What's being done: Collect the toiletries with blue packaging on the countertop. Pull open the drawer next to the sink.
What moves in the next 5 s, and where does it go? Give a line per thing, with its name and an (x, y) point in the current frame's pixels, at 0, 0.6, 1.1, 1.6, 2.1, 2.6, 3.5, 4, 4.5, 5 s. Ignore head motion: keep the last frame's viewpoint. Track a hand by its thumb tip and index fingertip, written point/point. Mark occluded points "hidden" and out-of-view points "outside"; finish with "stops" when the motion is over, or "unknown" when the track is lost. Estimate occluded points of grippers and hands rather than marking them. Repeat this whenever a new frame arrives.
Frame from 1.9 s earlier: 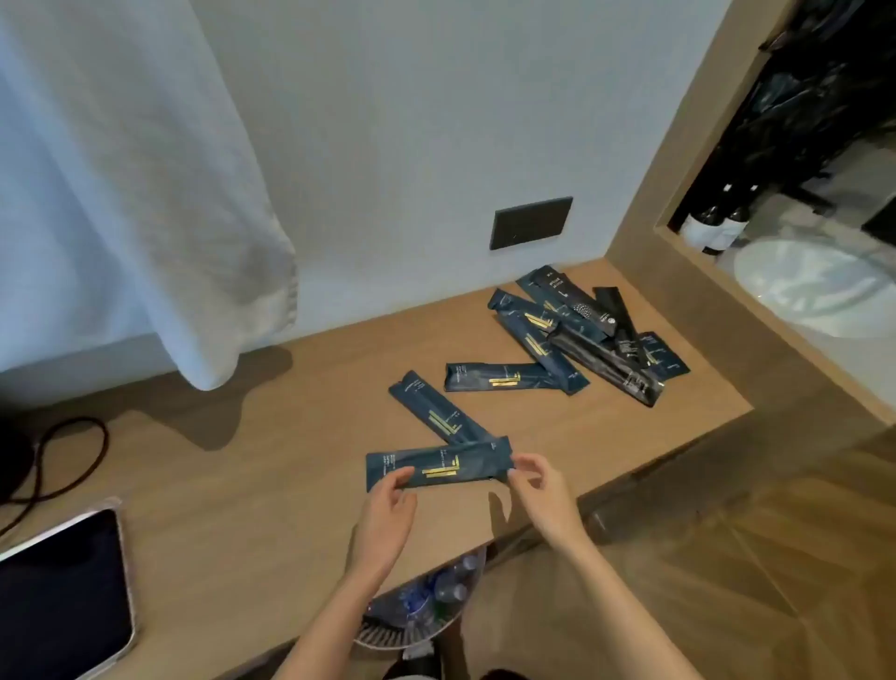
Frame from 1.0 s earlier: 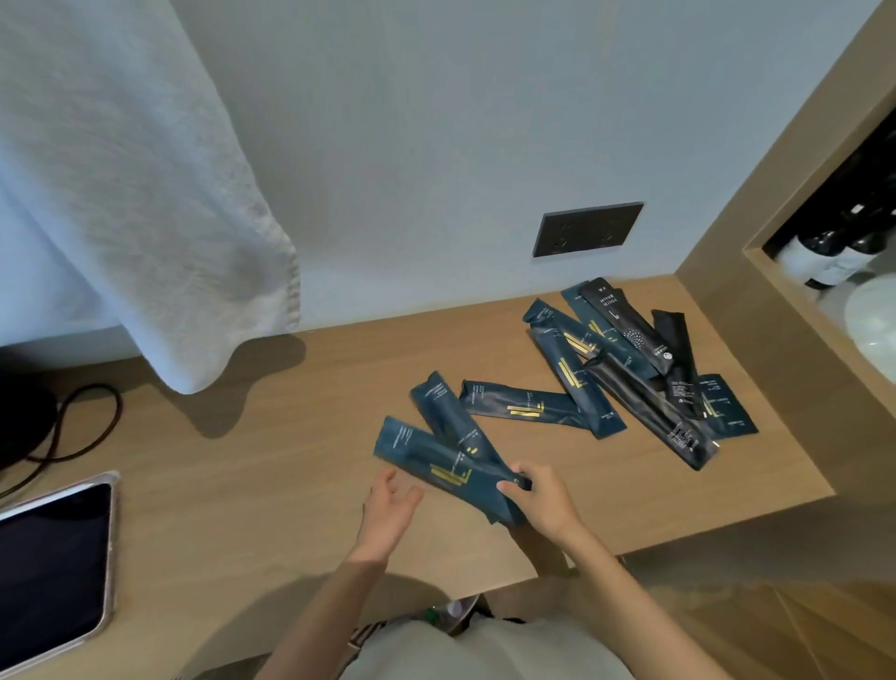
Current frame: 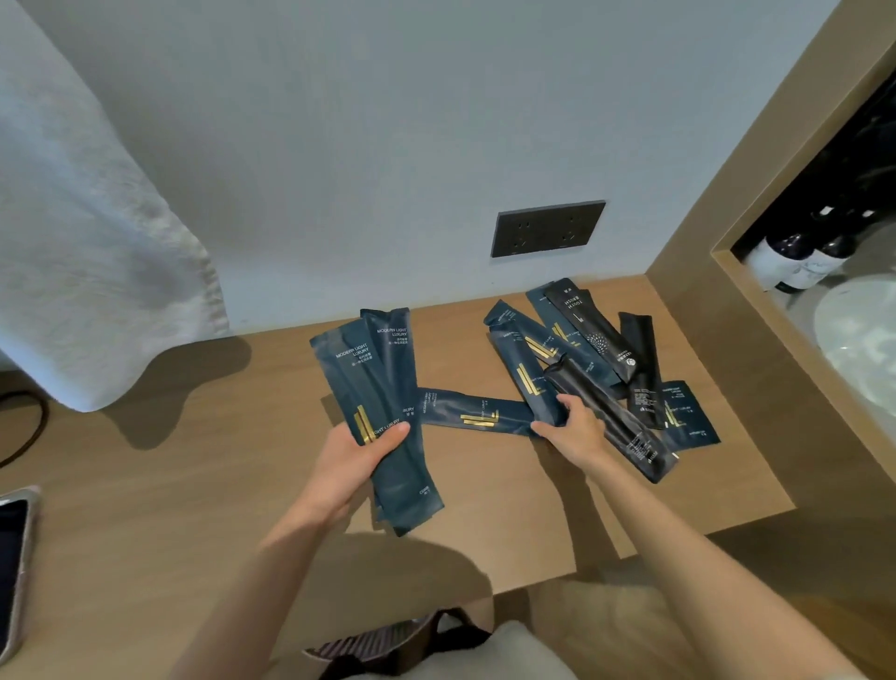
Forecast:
long blue toiletry packet: (372, 428) (339, 448) (331, 457) (425, 505) (718, 670) outside outside outside outside outside
long blue toiletry packet: (398, 393) (367, 410) (362, 428) (477, 507) outside outside outside outside outside outside
long blue toiletry packet: (476, 414) (455, 404) (464, 382) (586, 519) outside outside outside outside outside outside
long blue toiletry packet: (528, 377) (485, 394) (507, 389) (655, 563) outside outside outside outside outside outside
left hand: (407, 426)/(407, 416) (373, 441)/(367, 433) (363, 456)/(356, 442) (457, 520)/(454, 505) outside outside outside outside outside outside
right hand: (531, 425)/(557, 401) (487, 436)/(509, 421) (491, 437)/(519, 422) (599, 610)/(644, 593) outside outside outside outside outside outside

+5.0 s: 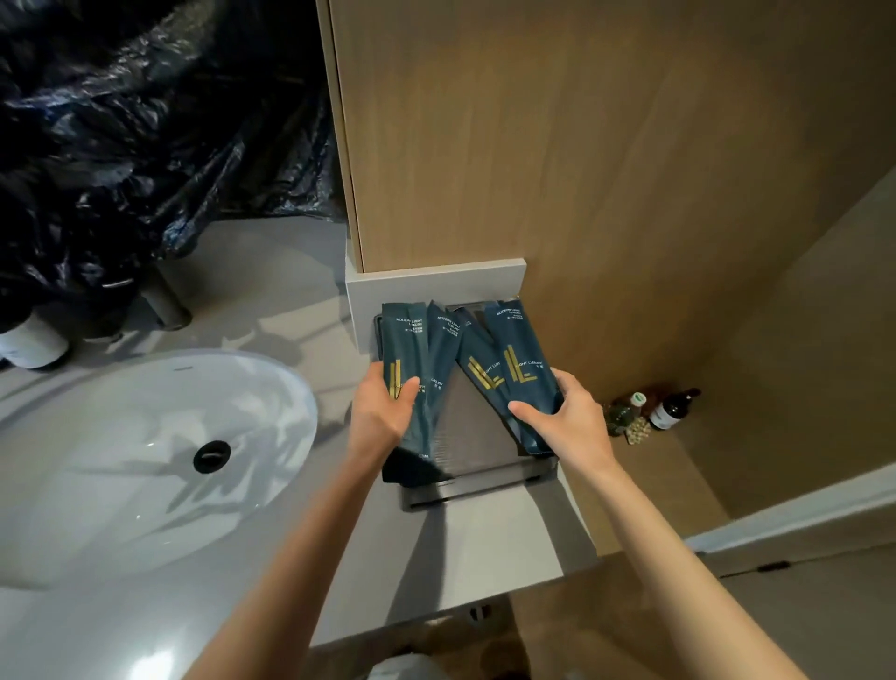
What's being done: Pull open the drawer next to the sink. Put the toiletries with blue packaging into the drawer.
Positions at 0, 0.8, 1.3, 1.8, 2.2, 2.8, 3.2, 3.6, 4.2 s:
long blue toiletry packet: (406, 379) (413, 393) (413, 393) (413, 393) (413, 393) (413, 393) (413, 393) (420, 393) (390, 381)
long blue toiletry packet: (438, 367) (443, 370) (443, 370) (443, 370) (443, 370) (443, 370) (443, 370) (448, 373) (424, 383)
dark gray box drawer: (476, 484) (476, 484) (473, 473) (486, 505) (496, 535) (509, 577) (517, 591) stops
left hand: (417, 379)/(403, 370) (430, 499)/(415, 491) (459, 502)/(465, 489) (490, 535)/(480, 527) (482, 600)/(503, 624) outside (443, 559)/(445, 548) (455, 411)/(394, 381) (421, 426)/(367, 395)
right hand: (509, 402)/(535, 371) (518, 452)/(502, 407) (521, 451)/(492, 433) (518, 454)/(491, 432) (520, 455)/(493, 430) (518, 454)/(492, 432) (513, 461)/(499, 440) (518, 439)/(513, 421) (502, 423)/(516, 350)

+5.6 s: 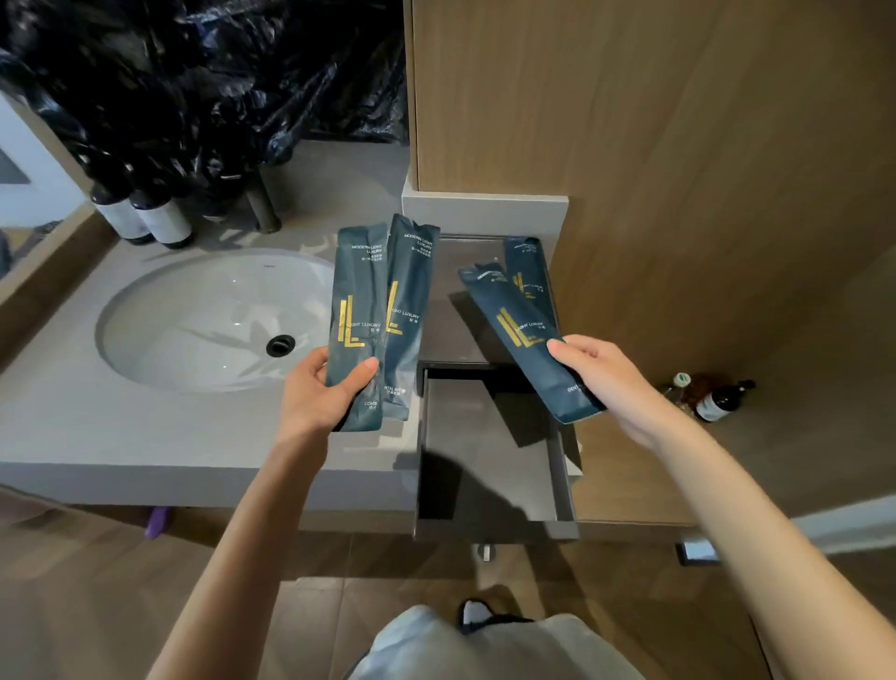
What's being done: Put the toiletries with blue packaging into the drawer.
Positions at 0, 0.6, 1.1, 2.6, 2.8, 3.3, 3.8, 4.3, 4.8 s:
long blue toiletry packet: (357, 328) (345, 340) (329, 355) (426, 385) (409, 381) (370, 367) (372, 384) (372, 389) (421, 396)
long blue toiletry packet: (405, 317) (388, 327) (373, 339) (475, 387) (504, 400) (497, 457) (473, 447) (467, 441) (465, 440)
long blue toiletry packet: (529, 341) (520, 477) (445, 445) hidden (424, 436) stops
left hand: (374, 362)/(358, 348) (365, 375)/(352, 363) (349, 391)/(340, 377) (435, 421)/(429, 410) (406, 409)/(409, 407) (369, 394)/(375, 388) (371, 410)/(377, 410) (370, 414)/(377, 411) (419, 422)/(426, 415)
right hand: (547, 342)/(536, 364) (531, 460)/(546, 478) (471, 426)/(474, 444) (487, 363)/(486, 368) (516, 372)/(508, 374) (503, 427)/(500, 435) (493, 410)/(495, 413) (473, 512)/(462, 401) (467, 428)/(463, 392)

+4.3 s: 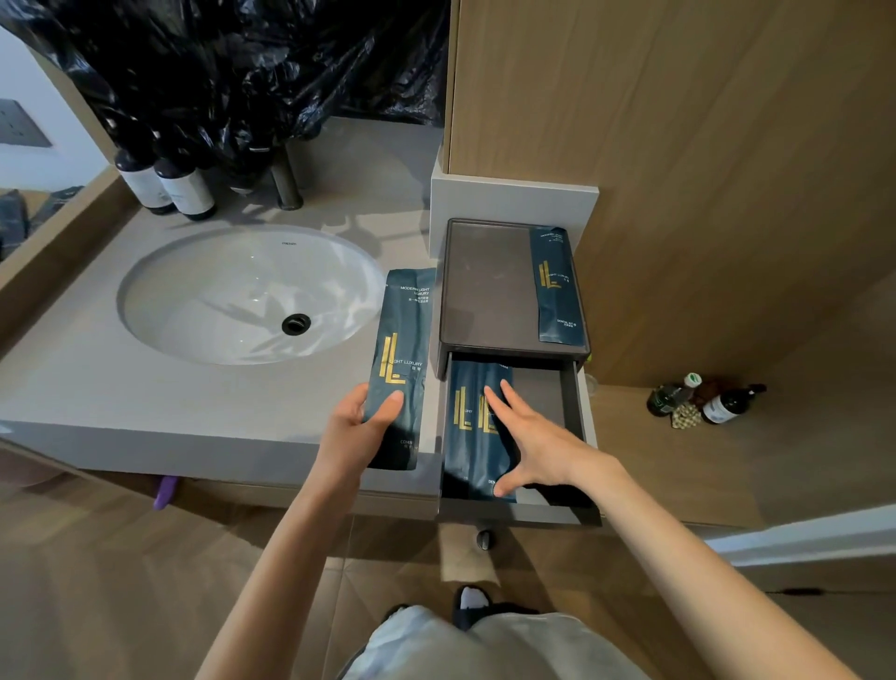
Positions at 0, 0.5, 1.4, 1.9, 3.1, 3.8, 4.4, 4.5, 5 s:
long blue toiletry packet: (402, 367) (451, 377) (528, 442) (515, 433) stops
long blue toiletry packet: (556, 285) (556, 285) (556, 285) (556, 285) (554, 277) (575, 294) (572, 451) (565, 440) (542, 422)
left hand: (398, 392)/(404, 390) (447, 403)/(453, 397) (466, 455)/(474, 419) (465, 465)/(472, 418) (494, 473)/(494, 423) (508, 468)/(499, 437) (512, 468)/(527, 436) (508, 466)/(522, 433) (493, 459)/(508, 427)
right hand: (493, 495)/(484, 386) (493, 412)/(488, 377) (555, 417)/(546, 383) (523, 422)/(520, 367) (535, 316)/(553, 281) (578, 336)/(596, 280) (575, 482)/(579, 435) (565, 473)/(570, 431) (525, 455)/(543, 407)

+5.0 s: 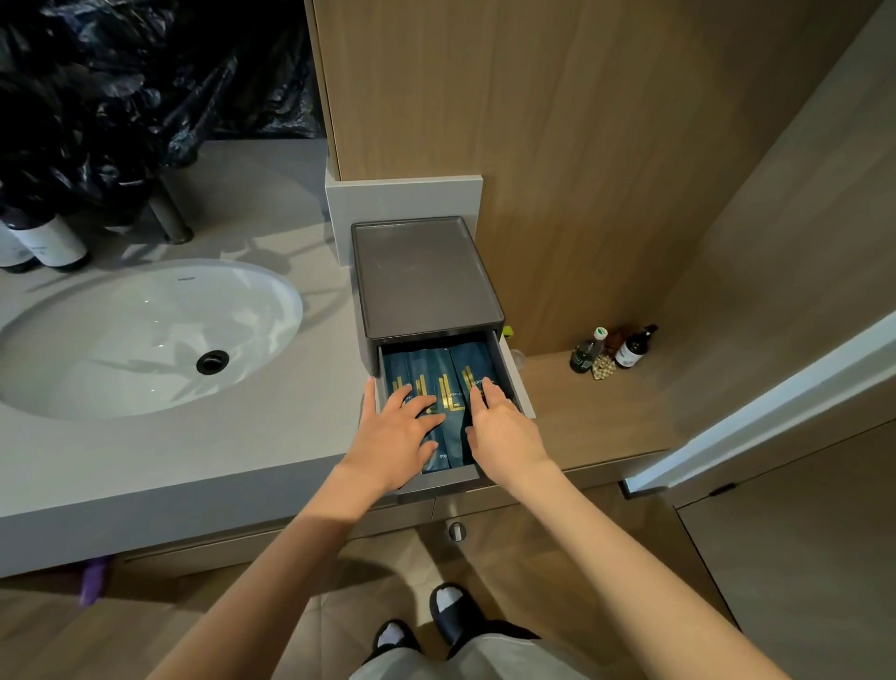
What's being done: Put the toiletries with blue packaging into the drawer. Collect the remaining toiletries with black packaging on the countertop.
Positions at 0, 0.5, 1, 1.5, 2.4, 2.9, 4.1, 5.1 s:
left hand: (440, 433)/(448, 403) (442, 409)/(434, 395) (445, 394)/(421, 399) (447, 419)/(422, 385) (434, 396)/(422, 358) (291, 496)/(284, 470) outside outside
right hand: (468, 422)/(474, 376) (474, 426)/(472, 378) (484, 417)/(466, 376) (479, 417)/(464, 370) (480, 389)/(459, 341) (423, 385)/(402, 356) outside outside

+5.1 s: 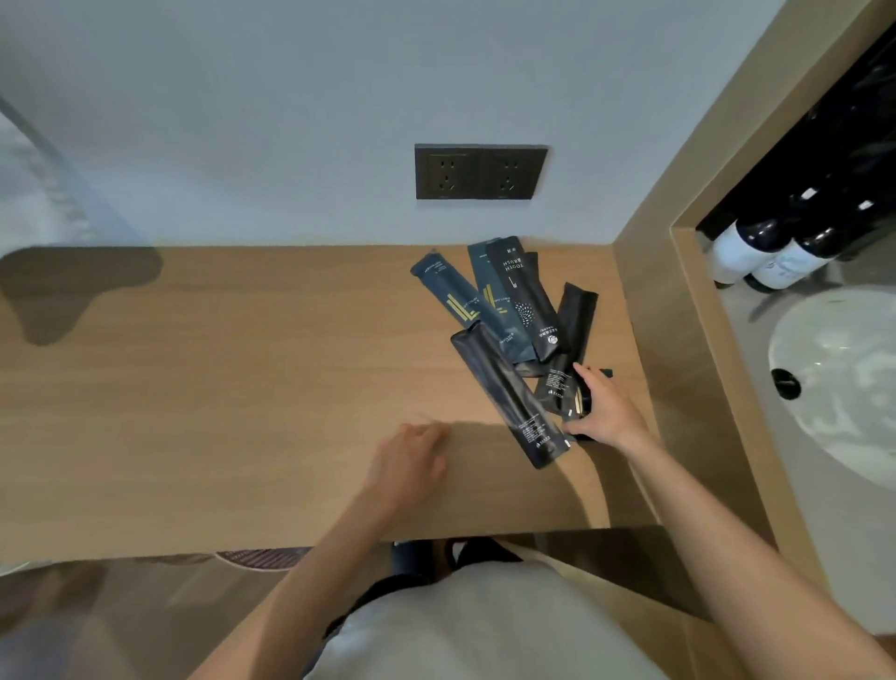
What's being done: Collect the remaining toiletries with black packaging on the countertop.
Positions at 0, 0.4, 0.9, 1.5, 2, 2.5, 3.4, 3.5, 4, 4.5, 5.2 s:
pair of long blue toiletry packets: (479, 300) (475, 297) (480, 302) (496, 285) (473, 332) (436, 339) (457, 365) (463, 365) (478, 402) (481, 564) outside
small square blue sachet: (588, 400) (588, 400) (588, 400) (588, 400) (588, 400) (593, 412) (603, 402) (616, 384) (584, 398) (567, 645) outside
left hand: (440, 453)/(447, 420) (442, 444)/(444, 416) (439, 438)/(441, 416) (445, 421)/(435, 394) (483, 325)/(479, 313) (458, 328)/(434, 310) (489, 363)/(451, 323) (494, 362)/(455, 324) (522, 407)/(472, 360) (545, 644)/(502, 587) outside
right hand: (560, 431)/(577, 365) (509, 336)/(503, 309) (481, 344)/(502, 299) (504, 312)/(511, 301) (499, 367)/(515, 347) (570, 385)/(592, 353) (594, 394)/(623, 344) (612, 376)/(646, 325) (616, 392)/(583, 384) outside/(575, 648) outside

